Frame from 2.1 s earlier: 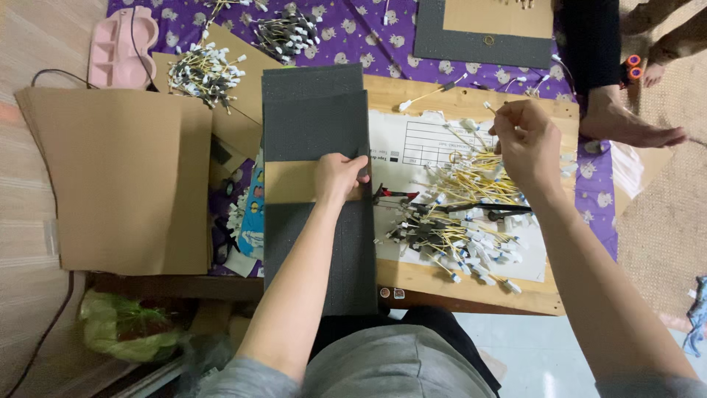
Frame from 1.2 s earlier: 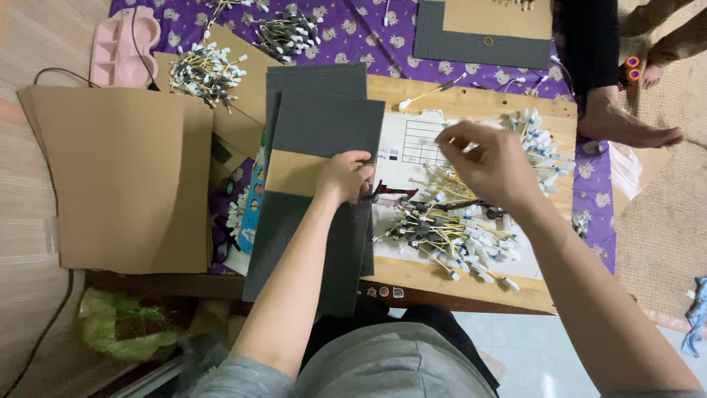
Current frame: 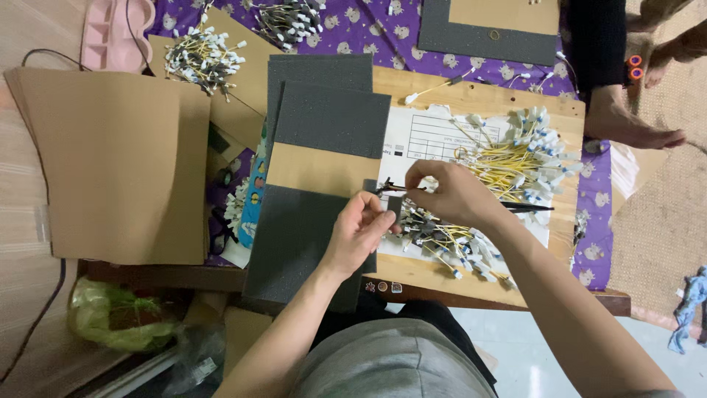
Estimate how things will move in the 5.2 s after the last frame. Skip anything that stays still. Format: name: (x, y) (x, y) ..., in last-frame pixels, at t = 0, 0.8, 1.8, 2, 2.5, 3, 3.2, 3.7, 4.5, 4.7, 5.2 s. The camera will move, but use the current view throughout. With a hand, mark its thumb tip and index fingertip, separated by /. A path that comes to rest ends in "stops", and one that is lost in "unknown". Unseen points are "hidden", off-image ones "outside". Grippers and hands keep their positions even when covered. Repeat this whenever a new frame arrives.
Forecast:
yellow wire with white connectors: (409, 190) (412, 187) (419, 188) (421, 191) (421, 185) (424, 197) (425, 199) (469, 136) hidden hidden hidden
small gray foam strip: (394, 208) (404, 197) (416, 180) (417, 192) (419, 182) (422, 197) (421, 199) (463, 128) hidden hidden hidden
left hand: (391, 215)/(382, 215) (403, 200)/(388, 207) (373, 162)/(414, 177) (416, 196)/(422, 174) (381, 164)/(404, 154) (422, 208)/(425, 156) (425, 210)/(431, 173) (442, 219)/(441, 187) (424, 231)/(426, 242) (426, 238)/(426, 249) (379, 201)/(366, 187)
right hand: (410, 197)/(410, 187) (421, 198)/(420, 182) (436, 196)/(435, 192) (434, 194)/(435, 189) (436, 198)/(438, 193) (436, 203)/(434, 199) (436, 202)/(433, 200) (481, 143)/(479, 143) (447, 222)/(446, 211) (423, 225)/(421, 223) (449, 196)/(445, 180)

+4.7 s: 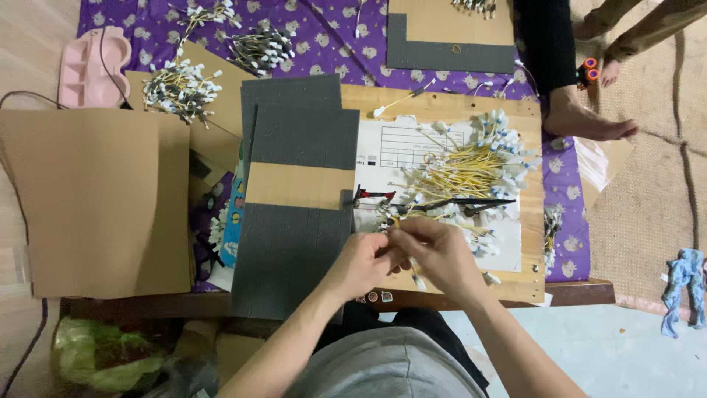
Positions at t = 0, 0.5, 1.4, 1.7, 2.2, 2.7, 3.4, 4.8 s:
yellow wire with white connectors: hidden (420, 195) (387, 194) (386, 196) (389, 196) (391, 197) (386, 207) (388, 221)
small gray foam strip: (346, 198) (341, 194) (332, 188) (371, 208) (383, 204) (384, 204) (382, 204) (386, 220)
left hand: (405, 248)/(407, 259) (361, 214)/(348, 202) (330, 202)/(321, 187) (370, 218)/(370, 214) (378, 208)/(378, 207) (384, 201)/(384, 207) (343, 182)/(383, 196) (388, 233)/(382, 195)
right hand: (401, 236)/(400, 233) (422, 206)/(418, 190) (383, 198)/(383, 191) (390, 204)/(391, 192) (394, 203)/(394, 192) (398, 207)/(398, 195) (403, 211)/(403, 203) (405, 219)/(407, 228)

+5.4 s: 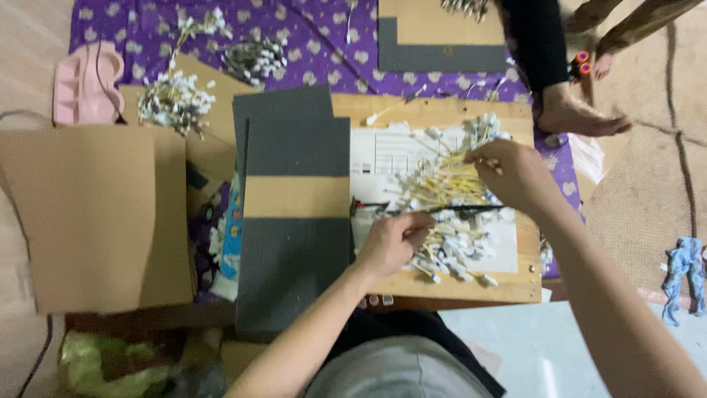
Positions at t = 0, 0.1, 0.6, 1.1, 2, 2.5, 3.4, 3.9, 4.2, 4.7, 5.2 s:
yellow wire with white connectors: hidden hidden (445, 164) (454, 139) (367, 211) (367, 211) (374, 211) (377, 227) (374, 228) (376, 244) (408, 231)
small gray foam strip: hidden hidden hidden hidden (296, 230) (363, 218) (372, 218) (374, 230) (370, 229) (374, 245) hidden
left hand: (427, 235)/(432, 224) (427, 233)/(434, 221) (234, 241)/(221, 210) (249, 257)/(237, 242) (290, 242)/(273, 222) (358, 228)/(356, 225) (351, 228)/(368, 240) (371, 239)/(368, 214) (357, 230)/(357, 201) (378, 259)/(365, 204) (418, 232)/(417, 213)
right hand: (477, 173)/(469, 164) (472, 179)/(463, 171) (452, 183)/(451, 176) (458, 146)/(458, 139) (370, 217)/(368, 205) (372, 219)/(370, 207) (382, 211)/(382, 205) (388, 228)/(390, 224) (391, 235)/(391, 230) (388, 242)/(384, 242) (479, 186)/(480, 194)

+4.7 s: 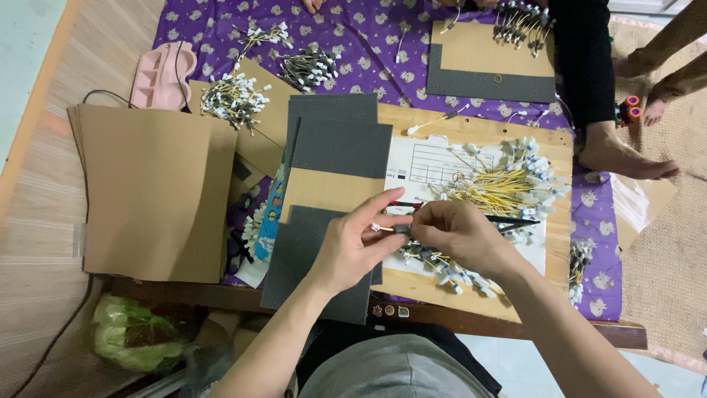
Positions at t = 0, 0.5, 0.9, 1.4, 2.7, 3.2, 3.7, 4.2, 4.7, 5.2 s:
yellow wire with white connectors: (403, 229) (435, 227) hidden hidden hidden hidden hidden hidden hidden hidden
small gray foam strip: hidden hidden hidden hidden hidden hidden (359, 219) (397, 210) (399, 206) (399, 192)
left hand: (403, 240)/(400, 189) (444, 230)/(446, 213) (420, 224)/(425, 215) (383, 194)/(389, 190) (323, 214)/(323, 206) (285, 243)/(275, 231) (346, 223)/(342, 211) (388, 215)/(388, 214) (395, 202)/(394, 207) (371, 184)/(409, 207)
right hand: (415, 231)/(411, 231) (511, 195)/(512, 206) (429, 245)/(423, 165) (397, 206)/(387, 172) (407, 205)/(409, 200) (408, 206)/(409, 198) (406, 208)/(407, 200) (406, 207)/(407, 199) (407, 208)/(408, 197) (417, 195)/(417, 189)

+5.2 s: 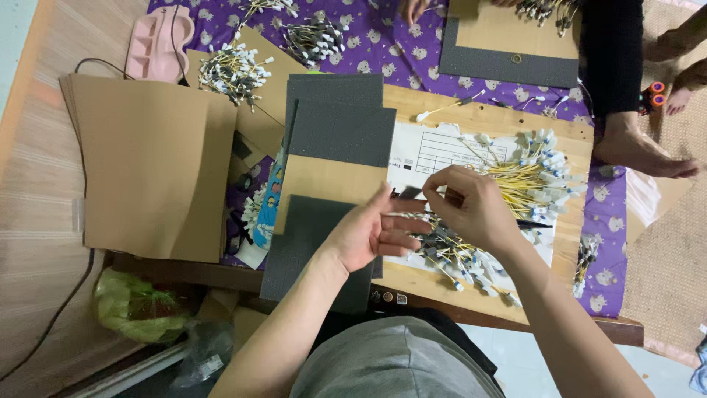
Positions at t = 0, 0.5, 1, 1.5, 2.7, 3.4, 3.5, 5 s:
yellow wire with white connectors: (418, 195) (418, 205) (419, 207) (424, 223) hidden hidden hidden hidden
small bunch of yellow wires: hidden hidden hidden hidden (586, 130) (584, 119) (599, 127) (407, 199)
small gray foam strip: (410, 193) (414, 206) (415, 204) (422, 223) hidden hidden hidden hidden
small gray foam strip: hidden hidden hidden hidden hidden (288, 207) (286, 208) (363, 203)
left hand: (379, 185)/(419, 209) (413, 211)/(420, 188) (380, 181)/(404, 169) (419, 231)/(420, 177) (298, 217)/(299, 188) (298, 218)/(275, 206) (296, 210)/(275, 201) (356, 214)/(356, 207)
right hand: (429, 198)/(430, 191) (432, 210)/(434, 202) (433, 219)/(434, 212) (434, 227)/(436, 226) (582, 134)/(580, 141) (574, 125)/(569, 136) (595, 124)/(592, 120) (401, 202)/(399, 195)

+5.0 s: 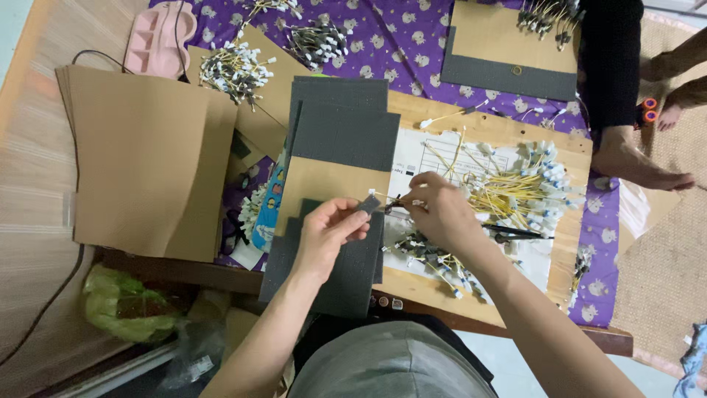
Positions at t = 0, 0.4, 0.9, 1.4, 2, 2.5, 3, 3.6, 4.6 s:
small bunch of yellow wires: (413, 202) (427, 198) (423, 205) (428, 205) (434, 196) (436, 197) (440, 205) (436, 204) (521, 217)
small gray foam strip: (369, 206) (407, 216) (405, 220) (409, 215) (413, 211) (414, 212) (412, 204) (414, 219) (445, 201)
left hand: (362, 216)/(362, 209) (401, 225)/(401, 224) (397, 229)/(396, 229) (404, 221)/(401, 222) (397, 218)/(410, 228) (402, 203)/(411, 198) (383, 191)/(401, 176) (414, 233)/(412, 183) (435, 203)/(440, 195)
right hand: (407, 206)/(405, 199) (425, 208)/(430, 200) (416, 215)/(421, 205) (420, 217)/(424, 207) (427, 204)/(430, 203) (429, 208)/(429, 206) (430, 217)/(431, 212) (428, 216)/(428, 222) (522, 211)/(506, 214)

